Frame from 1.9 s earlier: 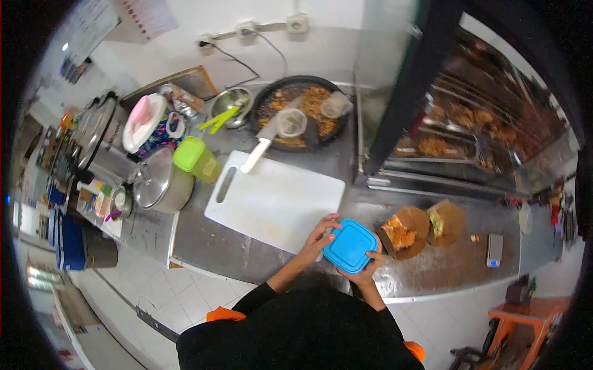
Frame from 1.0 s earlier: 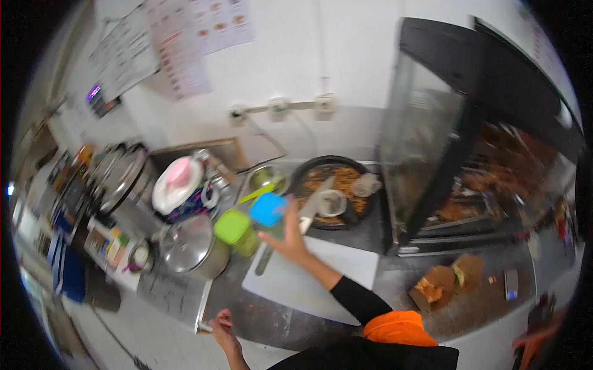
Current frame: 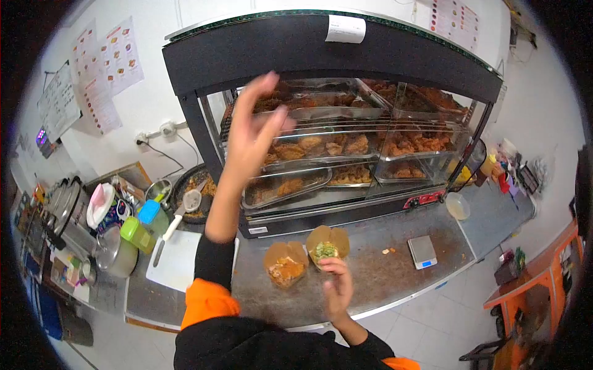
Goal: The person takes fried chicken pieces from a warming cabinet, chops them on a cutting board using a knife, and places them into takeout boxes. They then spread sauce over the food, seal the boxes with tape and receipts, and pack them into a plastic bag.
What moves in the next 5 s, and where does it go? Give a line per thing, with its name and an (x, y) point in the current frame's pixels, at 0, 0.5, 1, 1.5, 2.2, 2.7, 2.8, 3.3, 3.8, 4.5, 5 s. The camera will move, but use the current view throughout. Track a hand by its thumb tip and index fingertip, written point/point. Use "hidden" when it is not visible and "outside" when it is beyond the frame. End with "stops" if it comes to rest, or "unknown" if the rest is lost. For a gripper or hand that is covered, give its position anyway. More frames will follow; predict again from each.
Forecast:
brown takeout box of chicken with orange sauce: (285, 265) (285, 265) (287, 265) (401, 252) (483, 198) (480, 194) stops
brown takeout box of chicken with green sauce: (328, 247) (328, 247) (334, 246) (470, 279) (501, 220) (497, 190) (497, 190) (497, 190) (497, 190) (497, 190) (503, 192)
white paper receipt: (346, 30) (240, 123) (255, 263) (380, 224) (474, 188) (510, 220) (512, 220) (506, 217) (501, 209) (497, 210) (495, 217)
blue pen: hidden hidden hidden (514, 201) (514, 201) (514, 201) (514, 201) (511, 206) (507, 211) (498, 213) (498, 213)
left hand: (278, 117)/(269, 86) (256, 169)/(243, 141) (272, 267)/(258, 256) (385, 245)/(387, 218) (484, 196)/(477, 185) (515, 218)/(513, 217) (514, 218)/(513, 217) (515, 196)/(514, 193) (507, 204)/(506, 206) (496, 191)/(489, 192) (504, 193)/(496, 191)
right hand: (322, 284)/(321, 269) (365, 241)/(365, 246) (351, 238)/(362, 249) (482, 283)/(475, 296) (511, 223)/(505, 228) (512, 221)/(515, 216) (513, 221)/(516, 216) (510, 213)/(508, 208) (509, 209)/(507, 202) stops

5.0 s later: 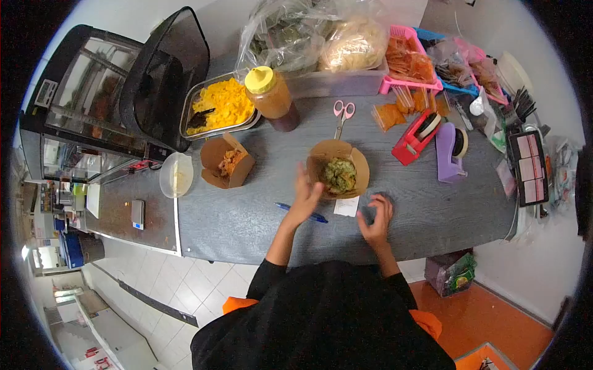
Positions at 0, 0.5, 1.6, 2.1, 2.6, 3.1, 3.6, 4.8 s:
brown takeout box of chicken with green sauce: (338, 171) (339, 174) (341, 183) (344, 183) (347, 186) (345, 185) (344, 184) (336, 186)
left hand: (316, 180)/(305, 161) (333, 161)/(314, 131) (335, 189)/(333, 180) (333, 181)/(330, 177) (339, 181)/(336, 177) (340, 178)/(337, 175) (338, 178)/(334, 175) (337, 174)/(322, 148)
right hand: (361, 211)/(369, 198) (344, 166)/(345, 147) (346, 181)/(337, 162) (341, 175)/(345, 172) (338, 175)/(342, 171) (337, 168)/(339, 169) (335, 167)/(339, 165) (332, 167)/(333, 159)

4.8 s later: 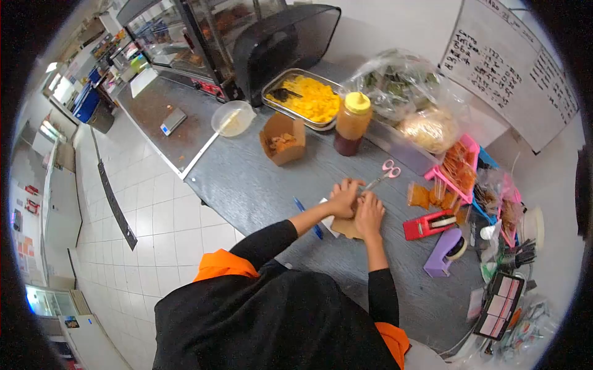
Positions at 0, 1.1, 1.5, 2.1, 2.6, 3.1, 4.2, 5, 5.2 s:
brown takeout box of chicken with orange sauce: (283, 140) (285, 152) (277, 154) (279, 165) (279, 168) (282, 163) (293, 176) (294, 174) (296, 171)
left hand: (357, 209)/(361, 183) (277, 143)/(284, 142) (270, 159)/(275, 151) (286, 154)/(289, 156) (291, 153)/(294, 151) (285, 152)/(292, 146) (288, 188)/(301, 155) (299, 182)/(292, 151) (301, 180)/(294, 151)
right hand: (359, 201)/(363, 196) (301, 160)/(299, 151) (281, 171)/(286, 162) (282, 162)/(289, 155) (284, 163)/(291, 154) (286, 161)/(294, 155) (480, 307)/(491, 314) (493, 300)/(505, 306) (495, 302)/(506, 308)

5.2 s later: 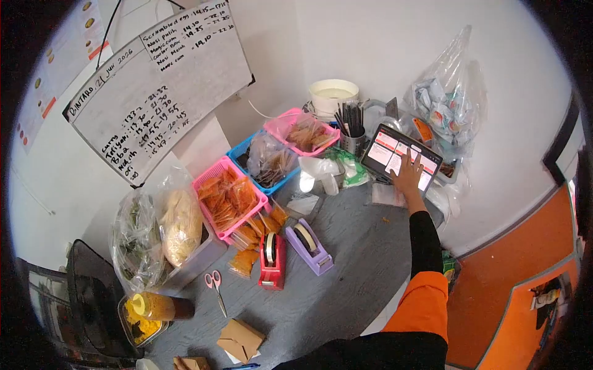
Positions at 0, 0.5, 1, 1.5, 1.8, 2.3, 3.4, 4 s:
white paper receipt: (235, 357) (235, 357) (235, 357) (278, 345) (305, 324) (384, 285) (317, 301) (236, 332)
left hand: (202, 364)/(178, 358) (202, 362)/(181, 357) (246, 366)/(223, 347) (247, 356)/(226, 347) (285, 367)/(282, 355) (316, 275)/(307, 266) (309, 331)/(315, 332) (229, 353)/(234, 352)
right hand: (392, 172)/(404, 154) (370, 188)/(383, 172) outside/(251, 369) (284, 357)/(279, 346) (311, 331)/(309, 324) (388, 287)/(405, 275) (321, 306)/(318, 292) (240, 341)/(237, 328)

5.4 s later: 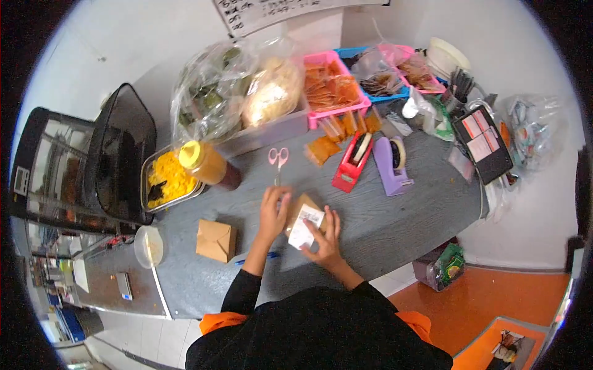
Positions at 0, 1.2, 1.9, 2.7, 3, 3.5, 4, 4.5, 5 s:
brown takeout box of chicken with orange sauce: (216, 240) (216, 240) (215, 240) (387, 251) (426, 194) (445, 190) stops
brown takeout box of chicken with green sauce: (305, 219) (305, 238) (266, 242) (399, 236) (436, 180) (448, 175) stops
white paper receipt: (306, 228) (315, 240) (280, 243) (404, 237) (434, 182) (459, 172) stops
clear plastic carrier bag: hidden hidden hidden hidden hidden (500, 207) (505, 206) (553, 217) (507, 224)
left hand: (298, 198)/(293, 189) (309, 222)/(301, 220) (193, 223)/(197, 219) (386, 243)/(377, 228) (435, 187)/(420, 186) (513, 214)/(517, 208) (504, 208)/(504, 190) (533, 235)/(540, 224) (509, 239)/(507, 218)
right hand: (301, 245)/(306, 222) (330, 262)/(311, 241) (276, 268)/(273, 232) (398, 260)/(422, 225) (465, 207)/(477, 188) (503, 201)/(504, 198) (508, 196)/(508, 195) (564, 213)/(561, 196) (520, 206)/(529, 199)

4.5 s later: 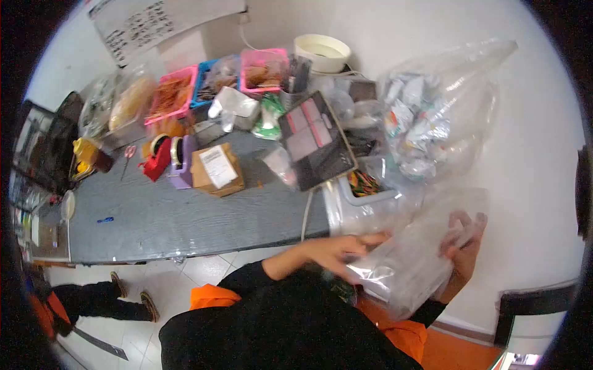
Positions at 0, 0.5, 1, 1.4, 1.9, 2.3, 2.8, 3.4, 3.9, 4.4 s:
clear plastic carrier bag: (417, 254) (246, 236) (228, 245) (212, 244) (193, 246) (195, 245) (164, 260) (197, 237) (236, 249) (202, 235)
left hand: (346, 276)/(374, 261) (169, 237)/(215, 220) (184, 241)/(188, 254) (176, 246)/(176, 252) (192, 273)/(184, 268) (184, 262)/(189, 263) (144, 236)/(147, 235) (173, 231)/(174, 224) (205, 276)/(215, 277) (179, 252)/(165, 231)
right hand: (450, 252)/(458, 215) (325, 221)/(357, 213) (276, 237)/(299, 239) (266, 241)/(277, 244) (190, 269)/(193, 266) (190, 265)/(195, 253) (189, 280)/(202, 269) (233, 247)/(235, 244) (261, 219)/(267, 224) (238, 225)/(256, 220)

